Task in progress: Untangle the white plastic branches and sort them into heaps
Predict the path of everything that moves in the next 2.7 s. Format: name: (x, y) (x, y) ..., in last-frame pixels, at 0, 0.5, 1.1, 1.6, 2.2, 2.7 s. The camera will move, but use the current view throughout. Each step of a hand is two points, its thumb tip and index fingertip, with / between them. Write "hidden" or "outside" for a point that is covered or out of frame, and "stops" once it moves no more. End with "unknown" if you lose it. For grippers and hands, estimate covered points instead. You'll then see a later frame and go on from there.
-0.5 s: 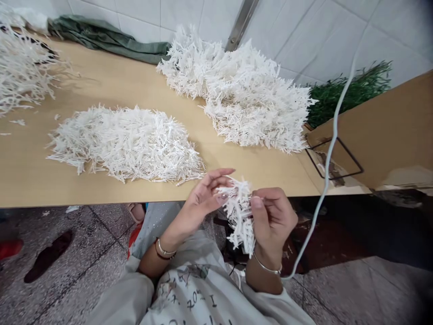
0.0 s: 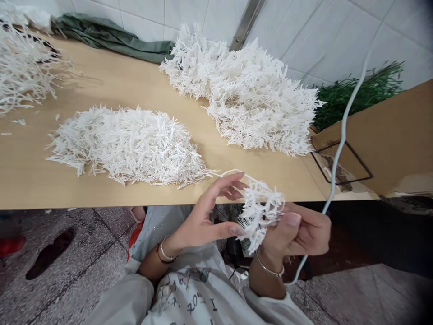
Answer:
white plastic branch with leafy sprigs: (258, 209) (330, 235) (227, 226) (215, 223) (217, 229) (214, 237)
left hand: (244, 236)/(243, 178) (231, 195)/(232, 188) (225, 205)/(221, 206) (210, 195)/(209, 195) (211, 203)/(218, 201) (211, 204)/(209, 205)
right hand: (284, 211)/(272, 206) (307, 226)/(291, 215) (231, 203)/(230, 197) (215, 214)/(220, 221) (214, 214)/(217, 219) (216, 213)/(227, 226)

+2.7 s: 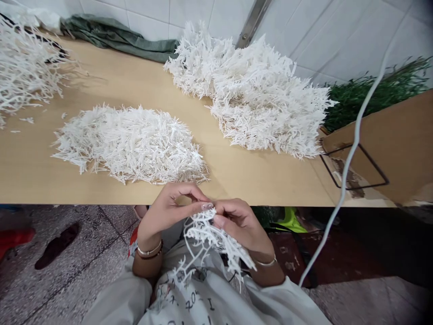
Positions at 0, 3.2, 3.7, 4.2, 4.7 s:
white plastic branch with leafy sprigs: (211, 240) (236, 238) (240, 247) (187, 227) (182, 213)
left hand: (209, 206)/(207, 207) (178, 138)/(165, 156) (166, 136)/(156, 139) (187, 214)/(192, 212) (177, 197)/(177, 211)
right hand: (213, 216)/(225, 229) (251, 235)/(254, 238) (258, 251)/(265, 251) (185, 234)/(193, 243) (183, 222)/(189, 198)

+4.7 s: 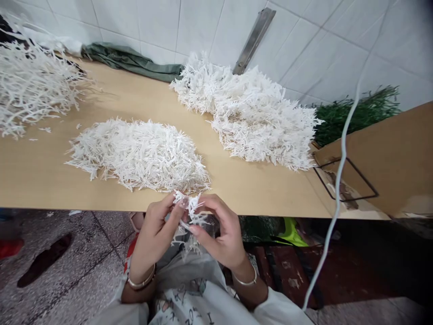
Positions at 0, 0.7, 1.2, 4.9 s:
white plastic branch with leafy sprigs: (189, 218) (200, 256) (196, 222) (188, 219)
left hand: (184, 203)/(184, 217) (183, 223)/(186, 250) (186, 210)/(189, 236) (210, 243)/(177, 219)
right hand: (190, 227)/(196, 203) (218, 240)/(213, 259) (207, 174)/(208, 177) (193, 213)/(204, 221)

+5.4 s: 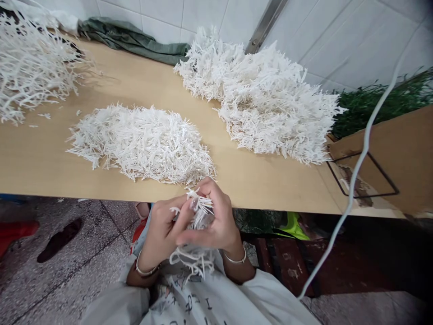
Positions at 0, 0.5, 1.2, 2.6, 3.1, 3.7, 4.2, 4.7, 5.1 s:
white plastic branch with leafy sprigs: (196, 227) (190, 232) (198, 207) hidden (199, 226) (178, 245) (189, 226) (155, 206) (154, 206)
left hand: (192, 201)/(180, 225) (190, 197)/(173, 227) (208, 209)/(198, 217) unknown
right hand: (180, 249)/(202, 206) (197, 206)/(214, 221) (201, 206)/(218, 220) (257, 200)/(251, 225) (203, 207)/(224, 219) (242, 196)/(244, 221) (184, 136)/(205, 146) (148, 176)/(173, 171) (149, 173)/(164, 187)

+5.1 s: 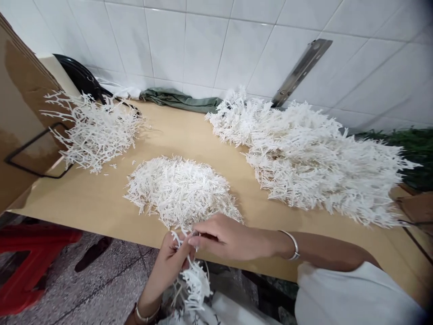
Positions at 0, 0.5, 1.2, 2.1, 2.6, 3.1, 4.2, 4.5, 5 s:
white plastic branch with leafy sprigs: (191, 275) (187, 280) (187, 280) (171, 288) (162, 278) (153, 308) (152, 306) (147, 310) outside
left hand: (192, 237)/(188, 264) (190, 244)/(181, 275) (182, 239)/(184, 259) (139, 251)/(148, 271) (140, 244)/(147, 266) (139, 270)/(146, 295) (118, 285)/(147, 300) (107, 294)/(137, 306) outside
right hand: (191, 247)/(201, 255) (196, 254)/(218, 262) (186, 247)/(206, 248) (225, 218)/(246, 240) (201, 180)/(201, 176) (180, 244)/(184, 231) (117, 133)/(111, 131) (163, 176)/(161, 180) (198, 254)/(184, 226)

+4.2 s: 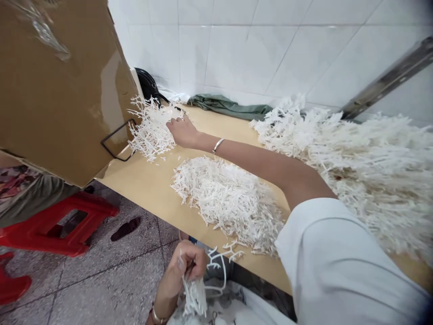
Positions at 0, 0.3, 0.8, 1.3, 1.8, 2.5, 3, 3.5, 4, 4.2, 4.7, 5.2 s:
white plastic branch with leafy sprigs: (200, 284) (197, 285) (178, 304) outside outside (261, 324) (255, 302) (251, 314) outside outside (265, 321) outside
left hand: (176, 254)/(190, 279) (171, 257)/(184, 279) (109, 311)/(149, 297) (38, 324)/outside (220, 268)/(249, 309) (223, 292)/(249, 298) (268, 321)/(245, 310) (268, 315)/(248, 315) (268, 322)/(251, 323) (257, 302)/(255, 290) (281, 318)/outside (260, 309)/(256, 314)
right hand: (176, 129)/(169, 127) (218, 172)/(209, 176) (236, 257)/(225, 225) (229, 249)/(222, 221) outside outside/(256, 313) outside/(267, 298) outside/(265, 309) (271, 314)/outside (277, 310)/(287, 319) (268, 291)/(279, 318) (257, 308)/(257, 320)

